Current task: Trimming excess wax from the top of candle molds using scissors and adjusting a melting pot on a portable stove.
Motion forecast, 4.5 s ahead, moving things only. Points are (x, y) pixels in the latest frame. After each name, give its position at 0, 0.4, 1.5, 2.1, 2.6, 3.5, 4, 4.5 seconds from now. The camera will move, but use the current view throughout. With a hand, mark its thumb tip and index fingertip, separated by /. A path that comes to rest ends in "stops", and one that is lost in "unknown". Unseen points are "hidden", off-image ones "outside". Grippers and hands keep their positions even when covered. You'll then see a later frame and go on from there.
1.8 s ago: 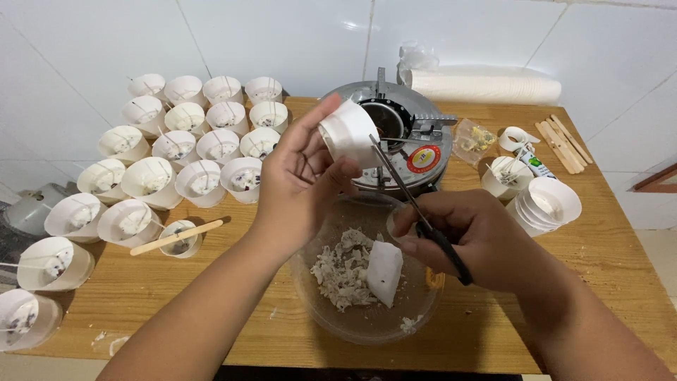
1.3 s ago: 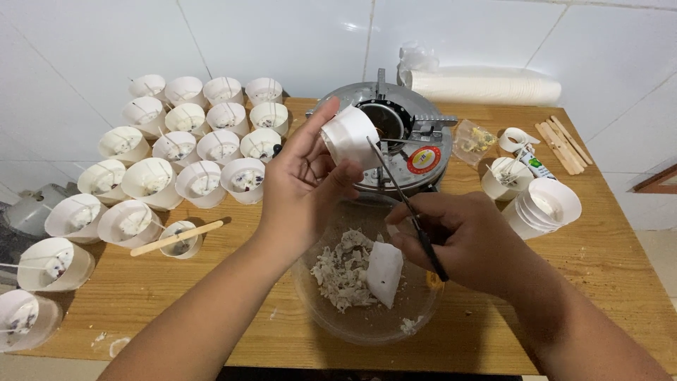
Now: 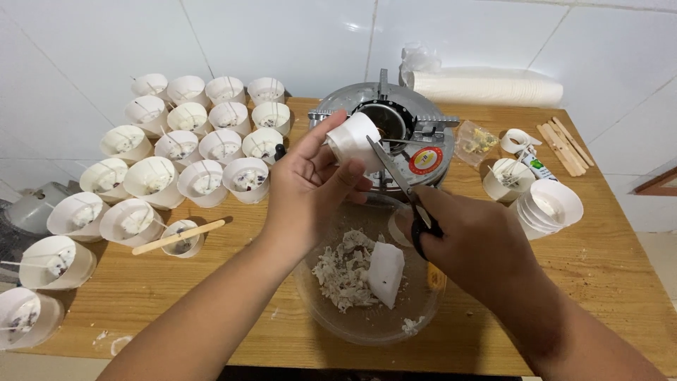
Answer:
right hand: (413, 214)/(429, 214) (426, 215)/(420, 196) (413, 207)/(432, 215) (420, 208)/(428, 209) (432, 228)/(419, 200) (395, 241)/(392, 230) (393, 233)/(394, 228) (394, 228)/(396, 232)

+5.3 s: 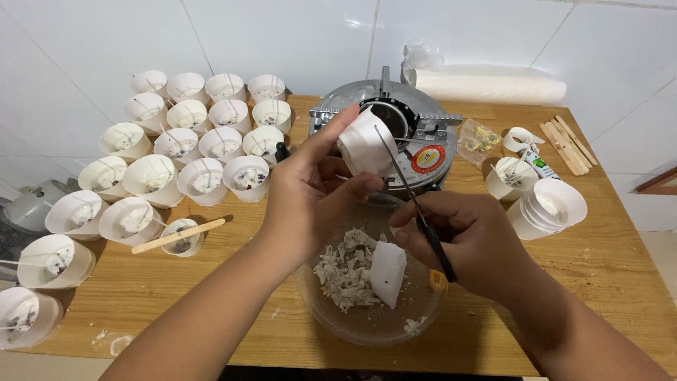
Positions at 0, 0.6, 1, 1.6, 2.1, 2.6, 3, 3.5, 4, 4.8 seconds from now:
left hand: (379, 182)/(351, 108) (359, 158)/(354, 107) (357, 157)/(342, 113) (366, 163)/(356, 116) (363, 162)/(355, 119) (361, 158)/(355, 115) (362, 160)/(348, 112) (363, 161)/(351, 114) (363, 163)/(354, 116) (368, 165)/(354, 116)

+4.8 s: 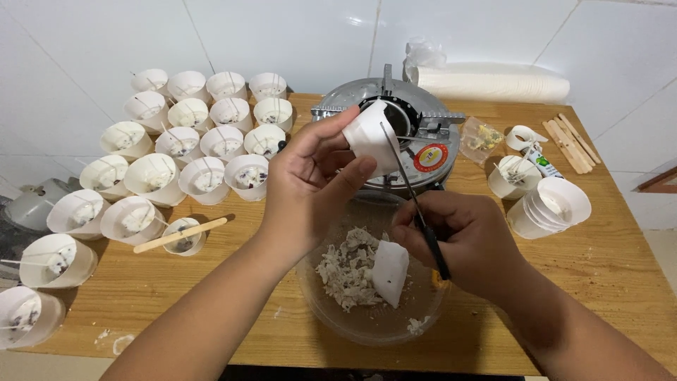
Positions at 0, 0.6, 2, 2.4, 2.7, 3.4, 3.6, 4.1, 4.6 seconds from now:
left hand: (371, 164)/(357, 114) (360, 154)/(362, 120) (374, 168)/(368, 127) (373, 169)/(367, 125) (376, 169)/(366, 125) (364, 154)/(372, 141) (369, 160)/(368, 131) (376, 165)/(367, 135) (372, 160)/(360, 127)
right hand: (394, 231)/(403, 237) (396, 230)/(404, 237) (397, 231)/(404, 238) (396, 228)/(405, 236) (397, 230)/(406, 237) (399, 226)/(407, 236) (400, 233)/(404, 235) (394, 226)/(402, 221) (395, 228)/(401, 224)

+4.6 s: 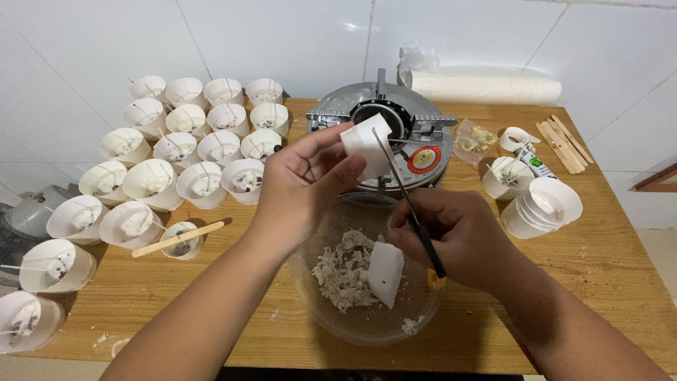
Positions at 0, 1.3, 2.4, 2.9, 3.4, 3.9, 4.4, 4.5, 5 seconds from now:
left hand: (364, 163)/(352, 130) (370, 167)/(349, 129) (365, 161)/(349, 135) (362, 159)/(350, 139) (361, 158)/(350, 135) (363, 160)/(352, 130) (367, 163)/(353, 125) (367, 164)/(351, 122) (349, 154)/(347, 125)
right hand: (388, 229)/(394, 225) (398, 214)/(406, 219) (385, 232)/(388, 228) (383, 225)/(394, 228) (386, 223)/(391, 230) (384, 230)/(387, 232) (385, 234)/(388, 235) stops

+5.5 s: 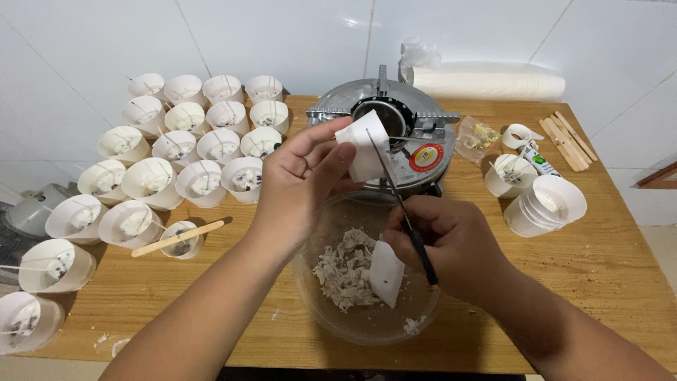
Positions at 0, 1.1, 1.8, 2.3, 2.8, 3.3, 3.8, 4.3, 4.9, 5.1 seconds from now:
white paper cup candle mold: (363, 144) (372, 149) (372, 150) (371, 147) (366, 153) stops
left hand: (350, 150)/(347, 127) (368, 160)/(358, 125) (366, 159)/(358, 127) (365, 159)/(355, 125) (344, 149)/(359, 141) (360, 153)/(362, 134) (360, 150)/(361, 132) (360, 157)/(359, 138) stops

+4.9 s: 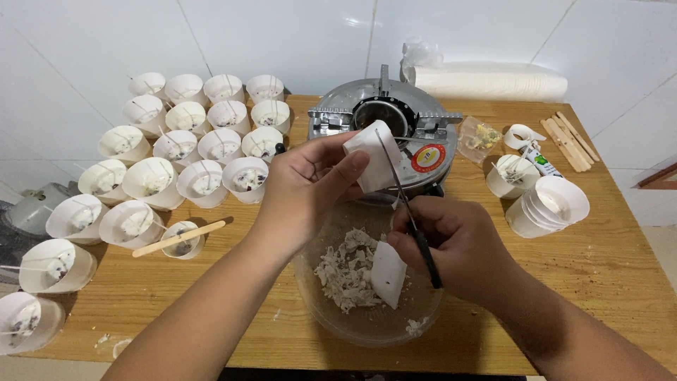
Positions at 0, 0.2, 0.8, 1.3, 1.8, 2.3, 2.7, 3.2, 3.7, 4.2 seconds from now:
left hand: (364, 157)/(358, 137) (363, 158)/(358, 135) (350, 151)/(358, 150) (364, 155)/(365, 137) (363, 154)/(362, 132) (364, 158)/(362, 130) (348, 146)/(361, 148) (356, 151)/(361, 144) (361, 151)/(361, 140) (364, 157)/(363, 139)

